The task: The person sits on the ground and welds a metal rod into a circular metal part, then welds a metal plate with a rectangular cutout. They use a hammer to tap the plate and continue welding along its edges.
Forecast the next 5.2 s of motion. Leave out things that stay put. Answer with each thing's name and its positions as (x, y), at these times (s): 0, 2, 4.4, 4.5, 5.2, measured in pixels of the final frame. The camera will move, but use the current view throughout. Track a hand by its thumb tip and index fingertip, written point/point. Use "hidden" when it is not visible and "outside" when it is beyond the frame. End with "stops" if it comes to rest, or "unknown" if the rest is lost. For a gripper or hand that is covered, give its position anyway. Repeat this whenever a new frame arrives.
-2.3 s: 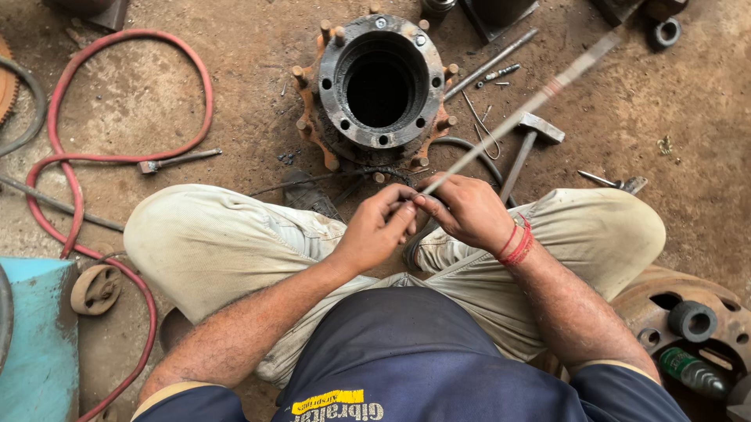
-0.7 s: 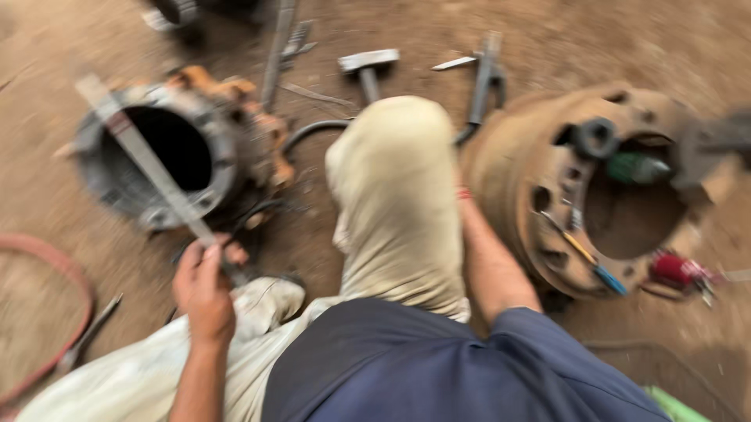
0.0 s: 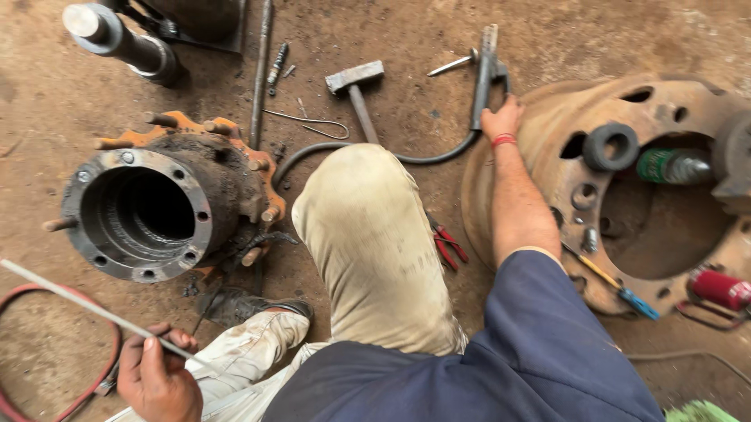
welding electrode rod: (111, 316) outside hidden hidden hidden
black electrode holder: (488, 80) (190, 92) (207, 139) (207, 139) (182, 137)
left hand: (149, 342)/(167, 333) outside/(3, 365) unknown
right hand: (485, 105)/(514, 86) (192, 143)/(195, 144) (202, 177)/(206, 166) (202, 178)/(206, 167) (172, 190)/(162, 172)

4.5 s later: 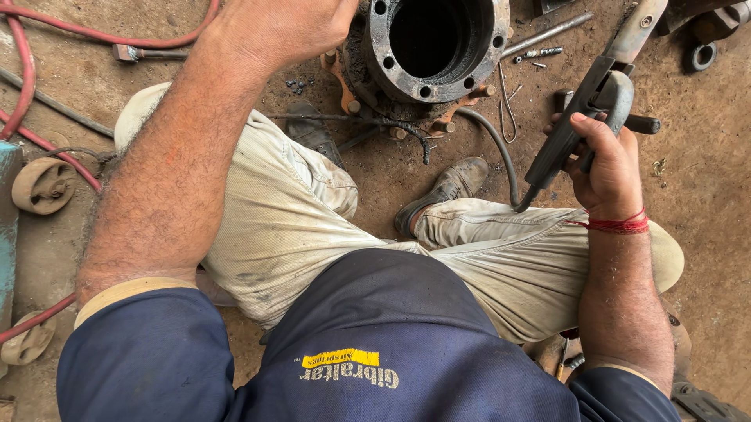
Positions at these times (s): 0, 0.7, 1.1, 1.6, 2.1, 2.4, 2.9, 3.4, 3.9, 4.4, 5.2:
welding electrode rod: hidden hidden outside outside outside outside (375, 3) (380, 0) (367, 15) (375, 19) (343, 0)
black electrode holder: (593, 100) (642, 100) (617, 115) (618, 123) (613, 124) (615, 126) (626, 126) (658, 112) (683, 111) (669, 113) (538, 128)
right hand: (581, 119)/(573, 110) (641, 133)/(613, 97) (630, 126)/(597, 107) (628, 123)/(607, 111) (621, 124)/(602, 115) (619, 125)/(601, 119) (627, 125)/(608, 118) (641, 139)/(616, 130) (692, 129)/(655, 121) (653, 151)/(628, 129) (550, 151)/(519, 123)

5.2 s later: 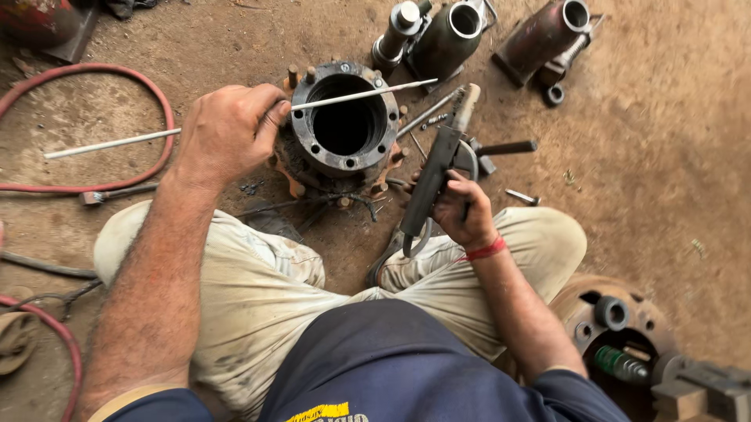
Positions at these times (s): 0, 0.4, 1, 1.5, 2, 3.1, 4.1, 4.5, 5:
welding electrode rod: (252, 116) (254, 128) (230, 111) (214, 128) (227, 127) (209, 169) (252, 155) hidden hidden
black electrode holder: (441, 166) (428, 172) (422, 179) (420, 171) (416, 172) (375, 181) (360, 184) (459, 163) (621, 128)
brown handheld welding shield: (167, 420) (167, 420) (167, 420) (167, 420) (167, 420) (167, 420) (167, 420) (167, 420) (165, 382)
left hand: (289, 108)/(278, 107) (296, 116)/(286, 116) (296, 123)/(280, 115) (295, 129)/(273, 131) (291, 129)/(276, 135) (146, 191)/(111, 199) (153, 231)/(139, 235) (136, 296)/(114, 300) (249, 338)/(249, 347)
right hand: (456, 181)/(427, 167) (448, 197)/(411, 175) (434, 213)/(403, 186) (426, 181)/(410, 185) (419, 179)/(405, 187) (373, 205)/(365, 190) (358, 220)/(355, 199) (453, 144)/(462, 120) (569, 154)/(645, 114)

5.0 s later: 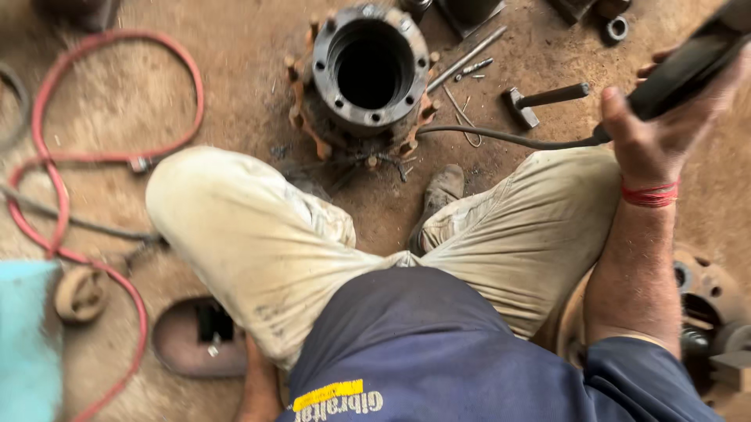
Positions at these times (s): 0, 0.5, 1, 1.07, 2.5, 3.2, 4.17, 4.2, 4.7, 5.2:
welding electrode rod: hidden hidden (617, 14) (624, 14) (645, 25) (657, 41) (632, 31) (632, 32) (658, 41) (634, 29)
black electrode holder: (686, 70) (680, 107) (673, 106) (677, 111) (654, 123) (651, 119) (645, 129) (644, 129) (656, 113) (644, 124)
brown handheld welding shield: (205, 338) (122, 332) (106, 96) (156, 85) (414, 105) (271, 64) (415, 111) (414, 111) (287, 66) (365, 98)
left hand: (280, 303)/(281, 311) (144, 314)/(176, 321) (130, 116)/(126, 113) (200, 109)/(191, 101) (384, 176)/(369, 187) (306, 128)/(313, 142) (382, 186)/(367, 194) (383, 185)/(368, 194) (316, 128)/(324, 121) (357, 159)/(351, 170)
right hand: (618, 106)/(720, 51) (625, 131)/(666, 102) (611, 144)/(681, 96) (612, 148)/(679, 101) (602, 161)/(636, 133) (595, 158)/(652, 109) (596, 162)/(629, 134) (596, 162)/(630, 135) (598, 159)/(657, 111) (595, 160)/(631, 131)

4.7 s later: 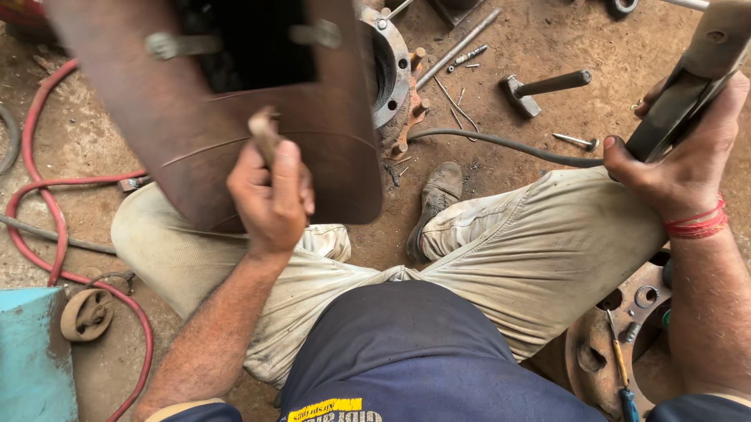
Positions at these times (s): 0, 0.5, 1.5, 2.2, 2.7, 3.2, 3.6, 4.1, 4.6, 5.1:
welding electrode rod: (690, 4) outside hidden outside outside outside outside outside outside outside
black electrode holder: (686, 91) (672, 103) (679, 131) (681, 95) (680, 98) (679, 104) (681, 105) (680, 109) (678, 108) (682, 102)
brown handheld welding shield: (241, 94) (339, 117) (248, 123) (239, 121) (350, 124) (393, 125) (392, 123) (392, 125) (390, 126) (384, 124)
left hand: (290, 149)/(300, 137) (338, 176)/(335, 187) (278, 145)/(287, 164) (272, 146)/(285, 166) (346, 175)/(337, 191) (370, 194)/(357, 199) (369, 193)/(357, 198) (369, 191)/(356, 198) (368, 192)/(353, 202) (362, 188)/(353, 196)
right hand: (616, 146)/(687, 89) (613, 146)/(656, 111) (626, 144)/(677, 102) (619, 139)/(677, 96) (620, 137)/(667, 105) (625, 139)/(664, 108) (628, 140)/(668, 109) (626, 144)/(670, 106) (624, 141)/(662, 110) (631, 138)/(672, 103)

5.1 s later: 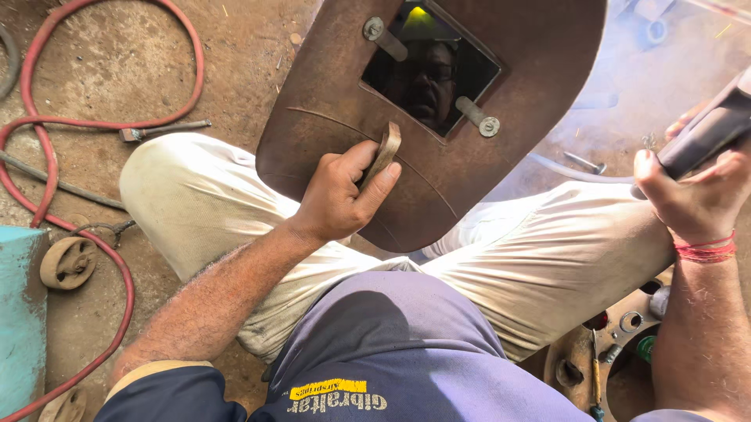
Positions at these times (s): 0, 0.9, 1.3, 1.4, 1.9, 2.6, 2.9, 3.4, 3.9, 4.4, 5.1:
welding electrode rod: (723, 11) (748, 27) hidden hidden hidden hidden hidden hidden (733, 11) outside hidden
black electrode holder: (706, 131) (708, 121) (705, 123) (704, 123) (699, 123) (696, 130) (695, 128) (697, 128) (703, 122) (719, 122) (710, 124)
brown handheld welding shield: (426, 105) (284, 69) (279, 70) (279, 71) (316, 80) (430, 108) (426, 107) (424, 106) (422, 106) (271, 74) (273, 76)
left hand: (393, 168)/(380, 175) (312, 109)/(317, 133) (310, 109)/(317, 134) (310, 110)/(316, 134) (339, 122)/(341, 141) (397, 174)/(380, 180) (394, 172)/(375, 180) (394, 171)/(376, 181) (392, 167)/(376, 177) (306, 102)/(308, 129) (301, 99)/(307, 126)
right hand: (650, 160)/(696, 131) (633, 155)/(707, 115) (633, 156)/(701, 119) (633, 157)/(699, 120) (633, 158)/(688, 128) (639, 159)/(688, 126) (637, 158)/(685, 129) (637, 154)/(683, 128) (645, 158)/(688, 127) (650, 153)/(746, 103) (650, 148)/(705, 118)

